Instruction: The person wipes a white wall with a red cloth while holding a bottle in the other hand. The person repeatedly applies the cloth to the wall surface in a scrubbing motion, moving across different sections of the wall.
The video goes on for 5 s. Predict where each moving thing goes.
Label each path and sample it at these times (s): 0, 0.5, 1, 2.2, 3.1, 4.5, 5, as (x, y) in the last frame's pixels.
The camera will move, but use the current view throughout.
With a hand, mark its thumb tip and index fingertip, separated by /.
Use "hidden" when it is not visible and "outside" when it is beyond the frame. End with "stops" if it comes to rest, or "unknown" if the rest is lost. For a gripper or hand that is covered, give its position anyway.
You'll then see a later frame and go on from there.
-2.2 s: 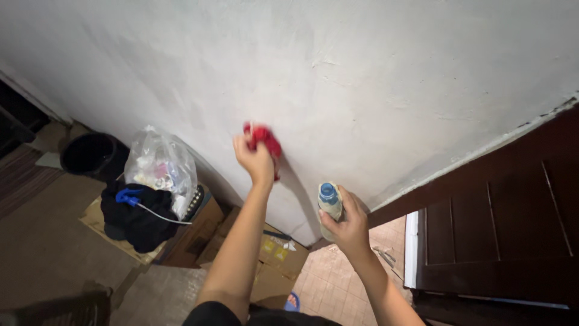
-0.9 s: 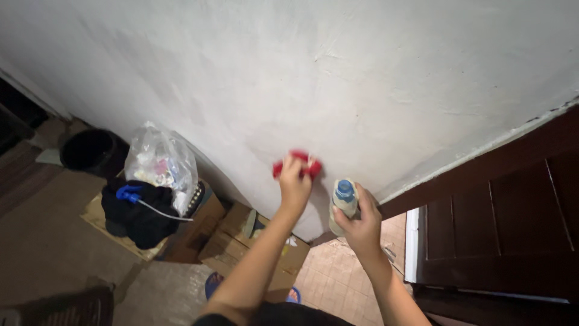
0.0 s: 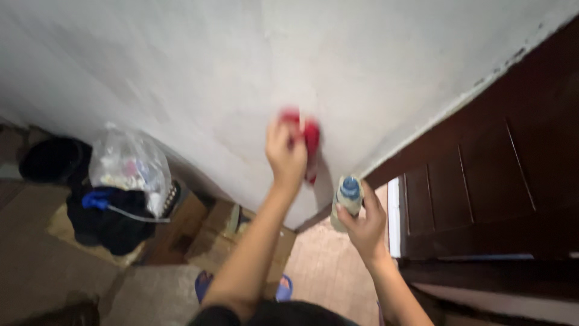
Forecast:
red cloth: (305, 138) (312, 173) (301, 183) (225, 211) (251, 170) (259, 179) (241, 173)
tape-wrapped plastic bottle with blue neck: (346, 201) (359, 208) (364, 215) (268, 216) (268, 206) (305, 217) (306, 216)
left hand: (296, 133)/(297, 135) (319, 176)/(320, 173) (319, 189)/(320, 186) (218, 199)/(221, 192) (244, 162)/(238, 159) (253, 176)/(249, 173) (230, 170)/(229, 168)
right hand: (338, 205)/(356, 180) (352, 209)/(374, 186) (356, 214)/(377, 192) (233, 226)/(234, 198) (262, 211)/(271, 187) (298, 221)/(304, 194) (300, 222)/(305, 196)

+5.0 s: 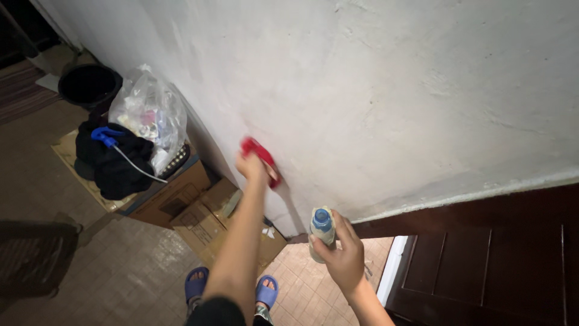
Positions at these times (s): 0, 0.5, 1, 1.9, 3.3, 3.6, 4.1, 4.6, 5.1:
red cloth: (262, 159) (266, 168) (276, 174) (310, 187) (356, 134) (313, 31) (355, 7) (431, 79) (489, 112)
tape-wrapped plastic bottle with blue neck: (322, 233) (328, 234) (334, 235) (350, 237) (363, 201) (375, 206) (387, 207) (420, 223) (437, 240)
left hand: (253, 152)/(252, 149) (257, 155)/(254, 156) (267, 162)/(265, 160) (297, 169)/(294, 165) (348, 137)/(353, 131) (303, 25)/(305, 21) (344, 20)/(351, 2) (433, 98)/(454, 87) (534, 161)/outside
right hand: (313, 236)/(328, 210) (320, 238)/(338, 211) (325, 238)/(343, 213) (342, 244)/(366, 218) (356, 207)/(386, 184) (367, 207)/(403, 183) (380, 208)/(421, 186) (415, 223)/(466, 209) (430, 239)/(491, 230)

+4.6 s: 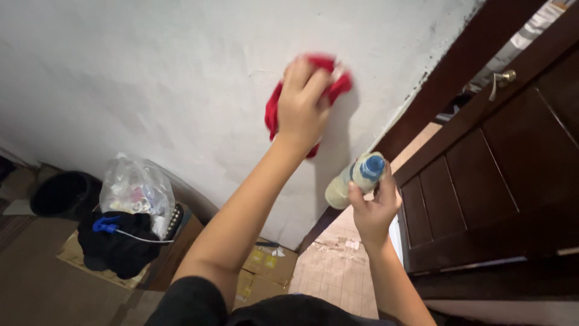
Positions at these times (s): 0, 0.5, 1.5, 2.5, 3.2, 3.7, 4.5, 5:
red cloth: (312, 91) (347, 97) (370, 91) (290, 220) (292, 236) (301, 223) (324, 216) (332, 212)
tape-wrapped plastic bottle with blue neck: (355, 180) (370, 186) (387, 195) (337, 228) (347, 239) (323, 225) (373, 225) (373, 224)
left hand: (320, 100)/(325, 90) (386, 114)/(399, 101) (376, 96)/(392, 88) (281, 207)/(281, 191) (287, 223)/(290, 218) (296, 212)/(299, 205) (318, 204)/(314, 200) (323, 204)/(321, 204)
right hand: (352, 182)/(375, 158) (367, 188)/(396, 164) (384, 196)/(409, 173) (331, 236)/(338, 210) (312, 247)/(310, 218) (317, 232)/(325, 207) (367, 228)/(374, 203) (367, 227)/(372, 200)

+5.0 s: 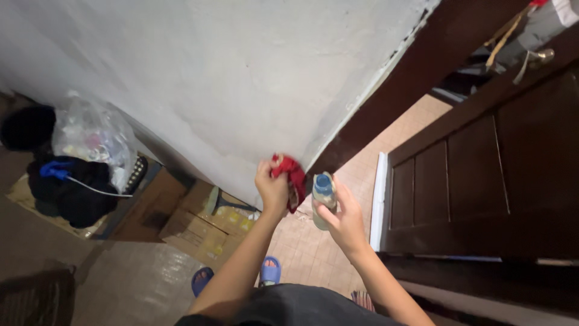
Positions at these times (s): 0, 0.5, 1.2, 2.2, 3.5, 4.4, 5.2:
red cloth: (290, 179) (294, 161) (290, 167) (307, 159) (274, 188) (222, 199) (235, 196)
tape-wrapped plastic bottle with blue neck: (324, 199) (326, 197) (324, 197) (326, 196) (313, 214) (265, 201) (252, 197)
left hand: (283, 169)/(281, 170) (299, 169)/(302, 164) (290, 173)/(292, 170) (303, 158)/(302, 159) (269, 176)/(270, 170) (218, 188)/(222, 182) (233, 183)/(236, 175)
right hand: (316, 202)/(328, 174) (320, 203)/(332, 175) (318, 202)/(329, 173) (319, 202)/(334, 172) (307, 219)/(316, 193) (237, 210)/(231, 183) (245, 199)/(254, 175)

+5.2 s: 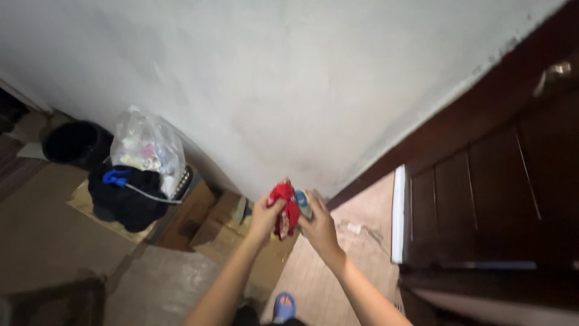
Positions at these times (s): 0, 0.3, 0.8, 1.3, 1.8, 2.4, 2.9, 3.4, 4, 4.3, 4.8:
red cloth: (285, 207) (282, 192) (263, 156) (264, 149) (268, 159) (277, 170) (280, 194) (297, 194) (292, 196) (311, 204) (342, 186)
tape-wrapped plastic bottle with blue neck: (305, 207) (299, 193) (290, 183) (294, 185) (294, 191) (293, 195) (298, 209) (298, 213) (292, 221) (284, 224) (293, 214)
left hand: (283, 194)/(285, 186) (279, 182)/(279, 175) (258, 155)/(255, 147) (259, 149)/(262, 143) (261, 158)/(263, 152) (273, 168)/(274, 163) (276, 189)/(276, 181) (290, 218)/(282, 201) (294, 231)/(289, 211) (287, 233)/(280, 215) (295, 224)/(290, 207)
right hand: (297, 210)/(307, 186) (292, 197)/(301, 177) (289, 182)/(298, 167) (294, 182)/(303, 166) (295, 189)/(304, 173) (294, 192)/(302, 177) (303, 209)/(307, 188) (298, 212)/(307, 196) (301, 206)/(301, 194) (315, 204)/(319, 193) (332, 194)/(329, 187)

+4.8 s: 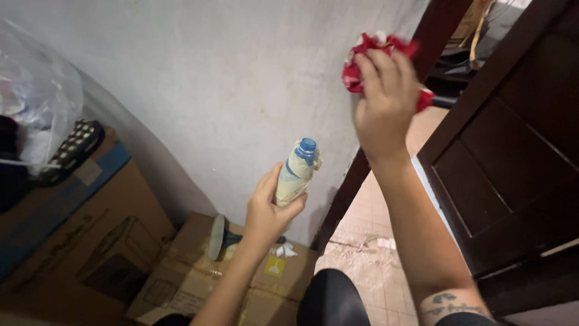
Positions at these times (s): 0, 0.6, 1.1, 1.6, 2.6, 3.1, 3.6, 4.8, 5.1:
red cloth: (380, 63) (343, 144) (364, 144) (388, 132) (376, 131) (352, 91) (272, 53) (192, 43) (224, 135)
tape-wrapped plastic bottle with blue neck: (294, 177) (296, 168) (307, 165) (315, 164) (308, 173) (282, 174) (232, 174) (187, 179) (189, 182)
left hand: (303, 197)/(285, 164) (309, 183)/(285, 155) (316, 182)/(295, 152) (323, 182)/(302, 153) (318, 188)/(299, 159) (295, 188)/(272, 161) (248, 183)/(218, 162) (206, 191)/(171, 170) (206, 194)/(174, 174)
right hand: (362, 100)/(353, 76) (316, 145)/(313, 132) (337, 156)/(336, 147) (362, 139)/(361, 137) (351, 138)/(353, 136) (328, 102)/(324, 99) (251, 88)/(246, 81) (168, 71)/(164, 64) (200, 145)/(196, 142)

